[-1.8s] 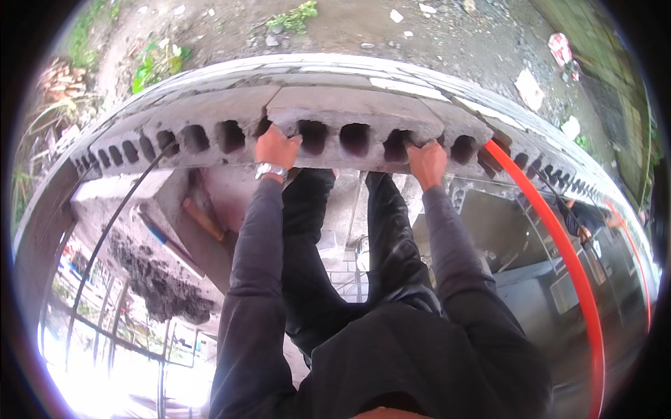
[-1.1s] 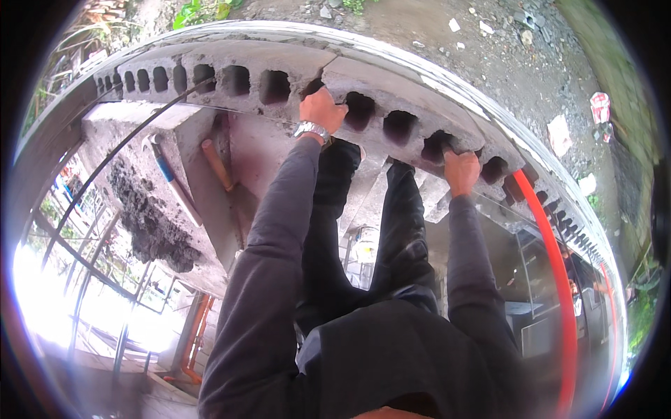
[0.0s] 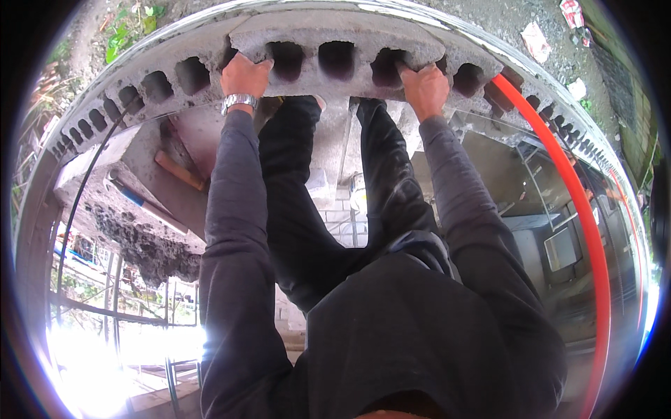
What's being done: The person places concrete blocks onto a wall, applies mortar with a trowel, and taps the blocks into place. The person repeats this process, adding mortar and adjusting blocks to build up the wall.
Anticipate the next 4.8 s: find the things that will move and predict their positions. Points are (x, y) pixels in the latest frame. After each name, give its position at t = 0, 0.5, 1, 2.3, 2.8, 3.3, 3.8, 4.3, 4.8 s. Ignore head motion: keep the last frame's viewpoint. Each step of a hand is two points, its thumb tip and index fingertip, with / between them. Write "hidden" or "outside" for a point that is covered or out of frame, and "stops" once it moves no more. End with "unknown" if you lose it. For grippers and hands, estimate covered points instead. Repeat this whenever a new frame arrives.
gray hollow concrete block: (335, 57) (335, 55) (338, 52) (384, 56) (338, 41) (326, 59) (333, 50) (335, 51) (331, 61)
left hand: (269, 63)/(248, 67) (268, 64)/(247, 65) (265, 59)/(246, 51) (254, 42)/(237, 38) (248, 37)/(233, 32) (342, 79)/(305, 87) (361, 72)/(314, 81) (363, 73)/(316, 80) (364, 72)/(319, 78)
right hand: (399, 65)/(420, 73) (399, 62)/(421, 70) (419, 63)/(427, 54) (415, 45)/(420, 44) (412, 44)/(422, 42) (424, 55)/(426, 52) (333, 16)/outside (340, 15)/outside (229, 134)/(176, 123)

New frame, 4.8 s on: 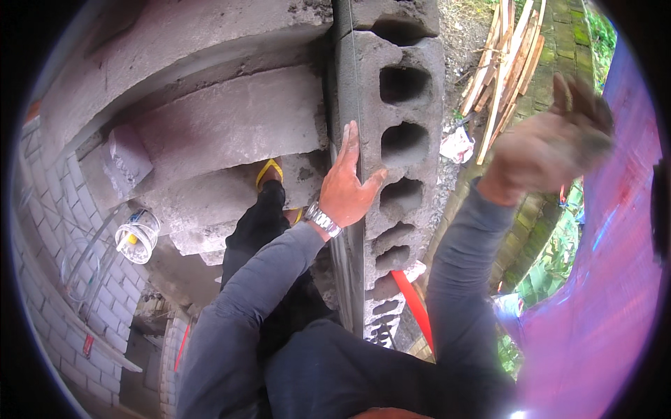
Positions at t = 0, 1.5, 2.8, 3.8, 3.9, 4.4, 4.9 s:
left hand: (382, 174)/(352, 124) (377, 176)/(351, 124) (376, 161)/(355, 118) (377, 145)/(350, 107) (384, 140)/(358, 104) (381, 141)/(365, 109) (382, 140)/(366, 112)
right hand: (593, 149)/(594, 97) (479, 90)/(476, 107) (387, 240)/(385, 237) (427, 176)/(445, 172) (427, 146)/(457, 132) (416, 136)/(438, 111) (415, 133)/(434, 109)

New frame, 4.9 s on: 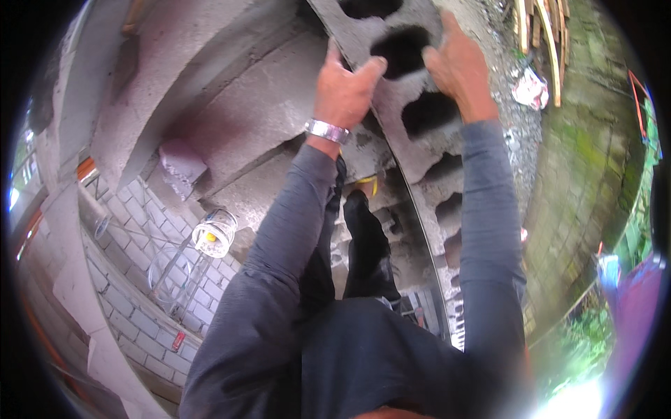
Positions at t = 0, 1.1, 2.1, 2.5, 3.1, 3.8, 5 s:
gray hollow concrete block: (401, 52) (410, 74) (416, 55) (403, 47) (372, 28) (376, 31) (422, 101)
left hand: (384, 61)/(361, 42) (377, 57)/(342, 46) (398, 60)/(347, 43) (403, 61)/(347, 41) (414, 81)/(349, 39) (414, 83)/(349, 40) (399, 74)/(371, 36)
right hand: (433, 48)/(443, 16) (466, 150)/(454, 143) (428, 155)/(439, 176) (422, 148)/(434, 173) outside outside/(398, 8) (482, 121)/(490, 118)

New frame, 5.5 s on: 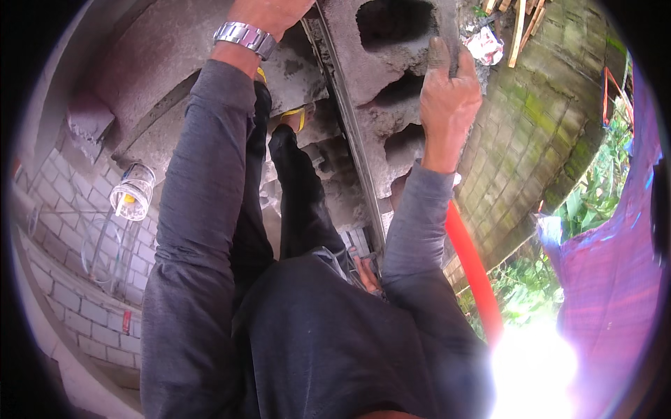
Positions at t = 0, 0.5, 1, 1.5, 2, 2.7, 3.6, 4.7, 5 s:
gray hollow concrete block: (386, 26) outside outside outside outside (375, 0) outside hidden hidden
left hand: outside outside outside outside outside outside outside (205, 246)/(207, 233) (195, 222)/(189, 207)
right hand: (433, 42)/(450, 43) (423, 42)/(445, 42) (422, 47)/(444, 44) (427, 50)/(447, 43) (432, 47)/(452, 39) (429, 44)/(448, 36) (453, 59)/(459, 51) (388, 231)/(393, 225) (380, 236)/(376, 222)

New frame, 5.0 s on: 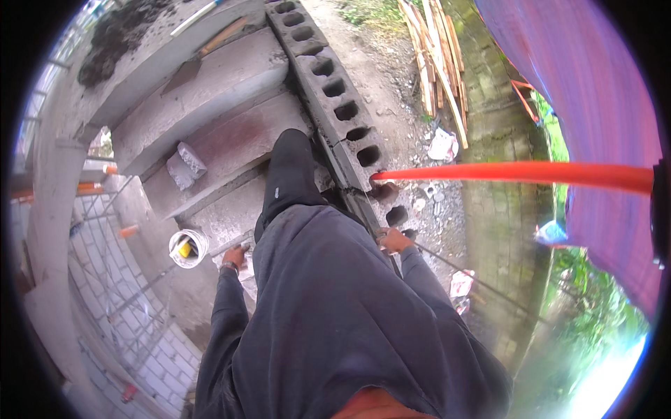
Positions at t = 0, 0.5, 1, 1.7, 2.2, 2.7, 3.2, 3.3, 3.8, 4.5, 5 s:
wooden-handled trowel: (202, 53) (202, 53) (202, 53) (202, 53) (202, 53) (204, 54) (167, 24) (170, 7) (153, 3) (166, 0) (147, 9)
left hand: (246, 246)/(240, 244) (225, 242)/(222, 234) (228, 333)/(225, 325) (181, 236)/(173, 234) (260, 122)/(258, 111) (261, 104)/(261, 104) (241, 83)/(243, 83) (235, 79)/(237, 79) (225, 76)/(227, 76) (226, 72)/(227, 72) (232, 70)/(231, 71)
right hand: (380, 242)/(376, 237) (360, 211)/(359, 206) (349, 150)/(350, 142) (355, 156)/(358, 157) (264, 94)/(266, 90) (220, 51)/(218, 46) (173, 28)/(183, 27) (175, 14)/(186, 14) (151, 11)/(154, 13) (171, 2)/(176, 4) (145, 11)/(147, 14)

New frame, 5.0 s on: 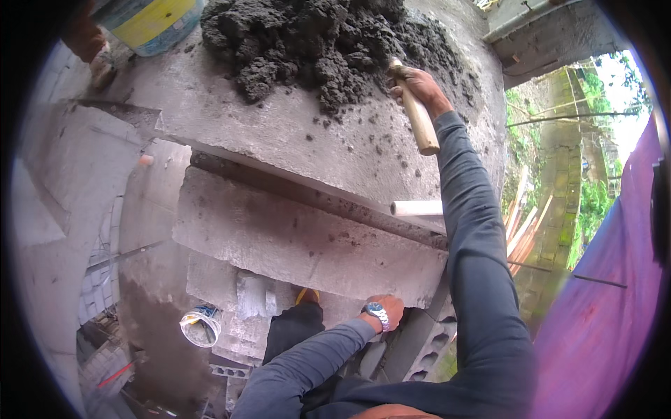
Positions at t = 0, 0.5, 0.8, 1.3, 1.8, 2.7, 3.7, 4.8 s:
wooden-handled trowel: (398, 73) (467, 182) (427, 361) outside outside outside outside outside
left hand: (394, 321)/(390, 310) (382, 334)/(378, 329) (344, 323)/(344, 310) (391, 384)/(390, 374) (397, 391)/(398, 383) (401, 387)/(401, 379) (421, 406)/(423, 395) outside
right hand: (391, 67)/(386, 70) (475, 208)/(460, 191) (434, 398)/(438, 385) outside outside outside outside outside

